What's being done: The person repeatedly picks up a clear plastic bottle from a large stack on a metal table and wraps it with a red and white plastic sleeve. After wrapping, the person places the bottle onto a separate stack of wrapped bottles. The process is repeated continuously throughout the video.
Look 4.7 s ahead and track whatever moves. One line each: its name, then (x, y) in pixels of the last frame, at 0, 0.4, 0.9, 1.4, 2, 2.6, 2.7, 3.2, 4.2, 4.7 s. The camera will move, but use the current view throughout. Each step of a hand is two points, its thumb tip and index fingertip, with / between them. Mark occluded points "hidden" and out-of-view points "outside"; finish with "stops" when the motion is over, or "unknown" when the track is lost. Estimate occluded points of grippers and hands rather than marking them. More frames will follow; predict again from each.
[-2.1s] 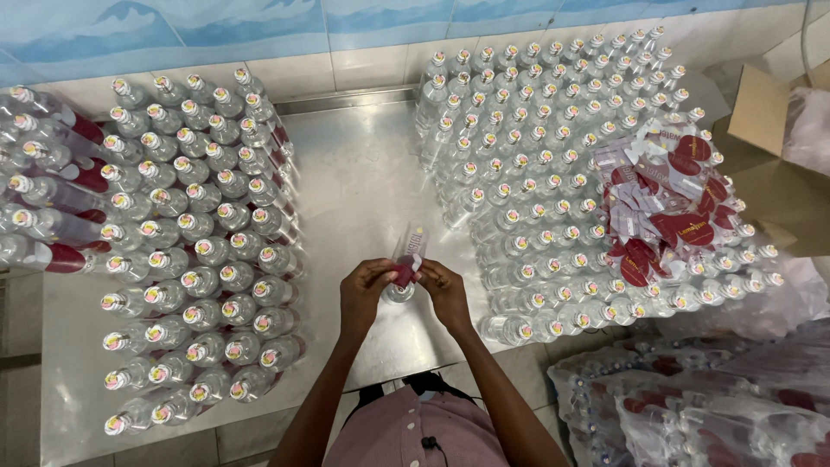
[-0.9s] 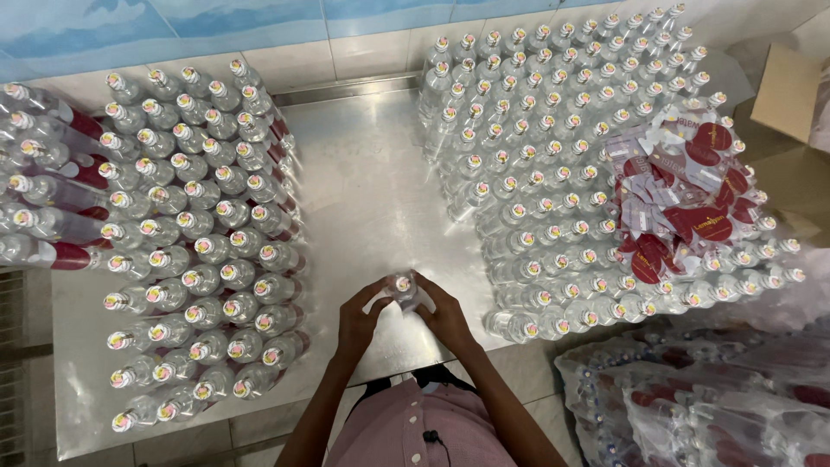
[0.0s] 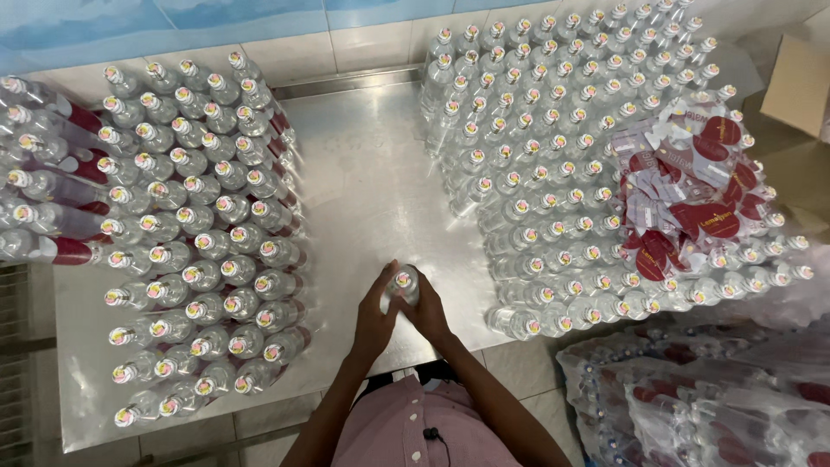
clear plastic bottle: (402, 285) (403, 285) (402, 276) (323, 129) (289, 88) (281, 80) stops
red and white plastic sleeve: (402, 294) (402, 295) (406, 288) (329, 144) (295, 101) (290, 95) stops
clear plastic bottle: (444, 125) (444, 125) (444, 125) (444, 125) (444, 125) (450, 127) (443, 130) (416, 239) (411, 262) (409, 276)
red and white plastic sleeve: hidden hidden hidden hidden hidden hidden hidden (714, 148) (429, 284) (406, 257)
left hand: (399, 293)/(396, 264) (412, 290)/(401, 269) (404, 270)/(392, 253) (323, 115)/(312, 99) (297, 81)/(270, 44) (451, 126)/(454, 107) (444, 130)/(444, 114) (410, 238)/(412, 217) (425, 285)/(426, 269) (422, 267)/(407, 256)
right hand: (392, 297)/(408, 263) (391, 297)/(406, 264) (395, 301)/(420, 261) (460, 300)/(470, 270) (517, 290)/(526, 266) (664, 223)/(671, 208) (679, 207)/(688, 190) (699, 162)/(690, 148) (444, 277)/(449, 253) (413, 283)/(428, 252)

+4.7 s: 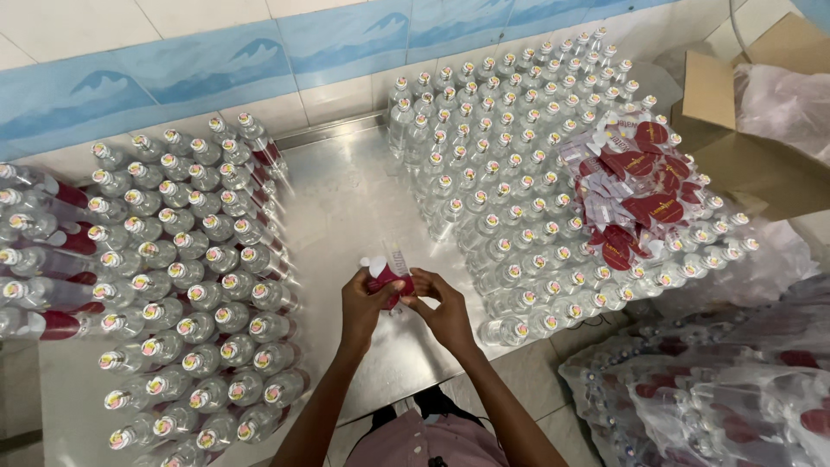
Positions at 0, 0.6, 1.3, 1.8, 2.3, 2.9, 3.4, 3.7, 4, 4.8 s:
clear plastic bottle: (396, 301) (396, 301) (396, 301) (399, 298) (398, 299) (395, 303) (395, 301) (396, 301) (395, 300) (286, 165)
red and white plastic sleeve: (390, 278) (393, 274) (396, 277) (396, 296) (398, 304) (394, 314) (394, 312) (395, 313) (394, 312) (291, 183)
left hand: (407, 284)/(391, 278) (406, 281)/(383, 268) (399, 287)/(386, 276) (392, 301)/(384, 290) (405, 311)/(385, 284) (400, 314)/(376, 284) (401, 304)/(391, 279) (401, 303)/(392, 282) (404, 302)/(392, 283) (283, 158)/(272, 145)
right hand: (401, 301)/(411, 270) (403, 283)/(399, 265) (412, 283)/(403, 272) (413, 295)/(405, 286) (401, 308)/(407, 284) (388, 315)/(402, 279) (389, 313)/(396, 284) (389, 311)/(395, 283) (389, 312)/(396, 282) (473, 306)/(479, 280)

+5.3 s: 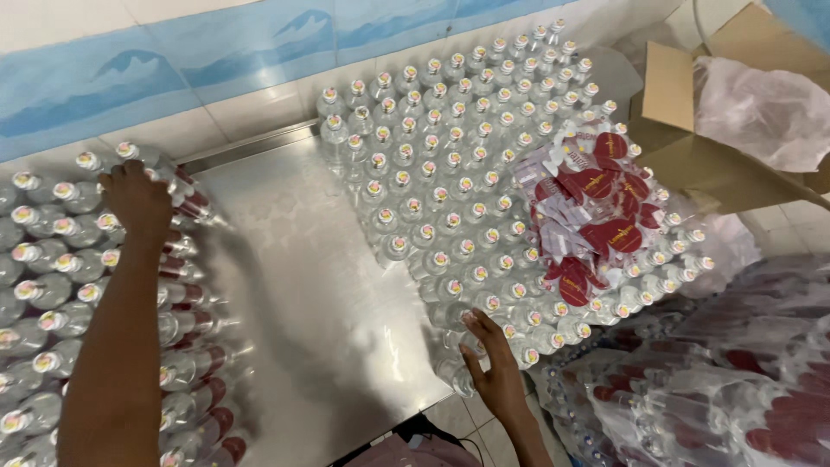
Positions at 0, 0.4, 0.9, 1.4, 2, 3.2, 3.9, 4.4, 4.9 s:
clear plastic bottle: (394, 250) (394, 250) (379, 262) (329, 335) (328, 349) (319, 358) (319, 358) (319, 359) (326, 350)
red and white plastic sleeve: hidden hidden (566, 186) (567, 182) (415, 281) (296, 346) (307, 344) (317, 362) (327, 361)
left hand: (161, 183)/(139, 165) (360, 249)/(353, 216) (394, 269)/(385, 254) (336, 347)/(331, 329) (345, 362)/(330, 333) (324, 342)/(286, 315) (320, 343)/(306, 324) (329, 362)/(310, 333) (340, 362)/(313, 331)
right hand: (465, 348)/(468, 319) (548, 228)/(552, 214) (529, 192)/(530, 188) (573, 188)/(581, 181) (447, 294)/(460, 280) (321, 341)/(318, 325) (329, 346)/(326, 329) (327, 369)/(332, 342) (335, 371)/(343, 328)

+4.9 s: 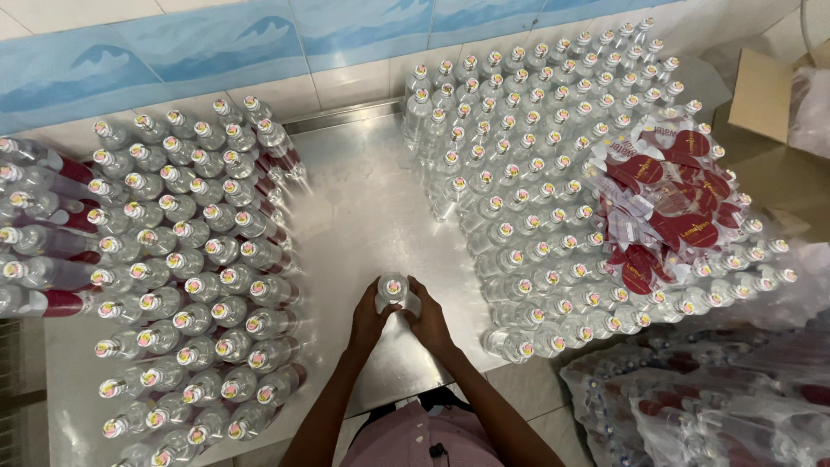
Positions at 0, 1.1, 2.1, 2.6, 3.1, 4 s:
clear plastic bottle: (394, 292) (395, 293) (293, 177) (279, 167) stops
red and white plastic sleeve: (396, 300) (397, 302) (299, 190) (289, 183) stops
clear plastic bottle: (449, 198) (449, 198) (449, 198) (449, 198) (456, 196) (402, 291)
red and white plastic sleeve: hidden hidden hidden hidden (662, 195) (462, 261)
left hand: (405, 305)/(383, 276) (402, 295)/(392, 274) (292, 171)/(285, 157) (261, 166)/(262, 140) (471, 198)/(470, 177) (410, 296)/(408, 280)
right hand: (399, 313)/(410, 277) (381, 307)/(396, 273) (458, 321)/(472, 286) (534, 294)/(545, 267) (647, 204)/(656, 184) (477, 279)/(474, 271)

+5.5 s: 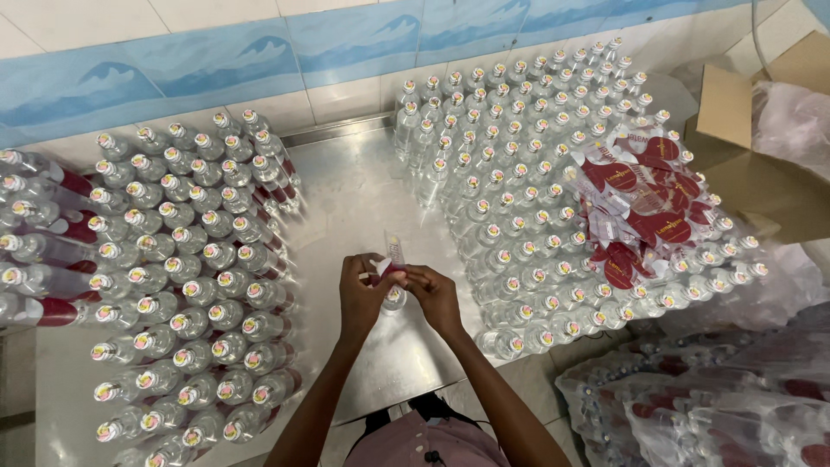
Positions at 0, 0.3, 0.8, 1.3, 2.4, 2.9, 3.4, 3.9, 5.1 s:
red and white plastic sleeve: (390, 261) (396, 267) (393, 270) (390, 272) (394, 274) (394, 303) (392, 296) (393, 308) (394, 307)
left hand: (406, 275)/(382, 260) (393, 289)/(382, 269) (382, 284)/(371, 274) (380, 286)/(370, 277) (378, 286)/(378, 269) (383, 313)/(385, 286) (389, 319)/(378, 287) (374, 313)/(370, 281) (399, 301)/(391, 281)
right hand: (399, 281)/(399, 265) (403, 278)/(401, 261) (405, 278)/(401, 262) (407, 277)/(402, 263) (410, 283)/(406, 267) (408, 310)/(406, 294) (396, 311)/(407, 292) (381, 312)/(401, 279) (385, 317)/(402, 283)

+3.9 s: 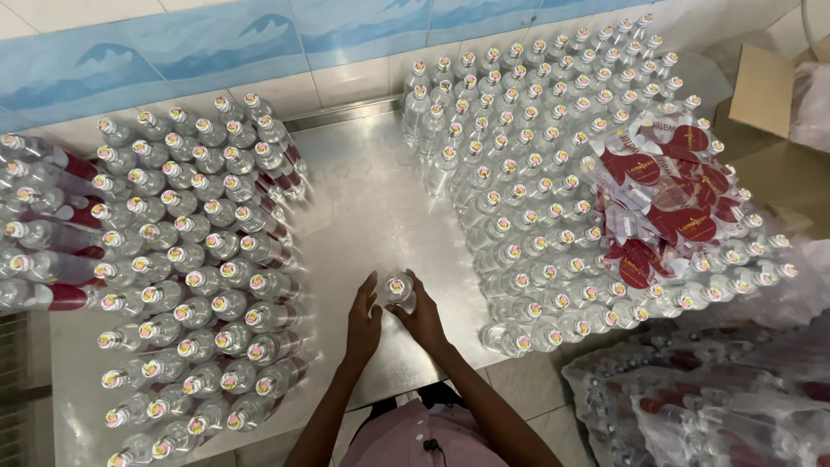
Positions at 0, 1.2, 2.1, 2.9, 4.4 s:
clear plastic bottle: (397, 291) (399, 290) (279, 191) (273, 192) (273, 192)
red and white plastic sleeve: (398, 300) (400, 299) (291, 204) stops
clear plastic bottle: (440, 171) (440, 171) (440, 171) (446, 175) (389, 292)
red and white plastic sleeve: hidden (638, 161) (638, 161) (639, 159) (369, 307)
left hand: (378, 308)/(375, 275) (404, 295)/(396, 274) (276, 185)/(259, 177) (457, 169)/(450, 156) (367, 298)/(365, 284)
right hand: (385, 306)/(406, 272) (390, 310)/(408, 276) (540, 297)/(547, 274) (619, 190)/(634, 169) (431, 327)/(397, 308)

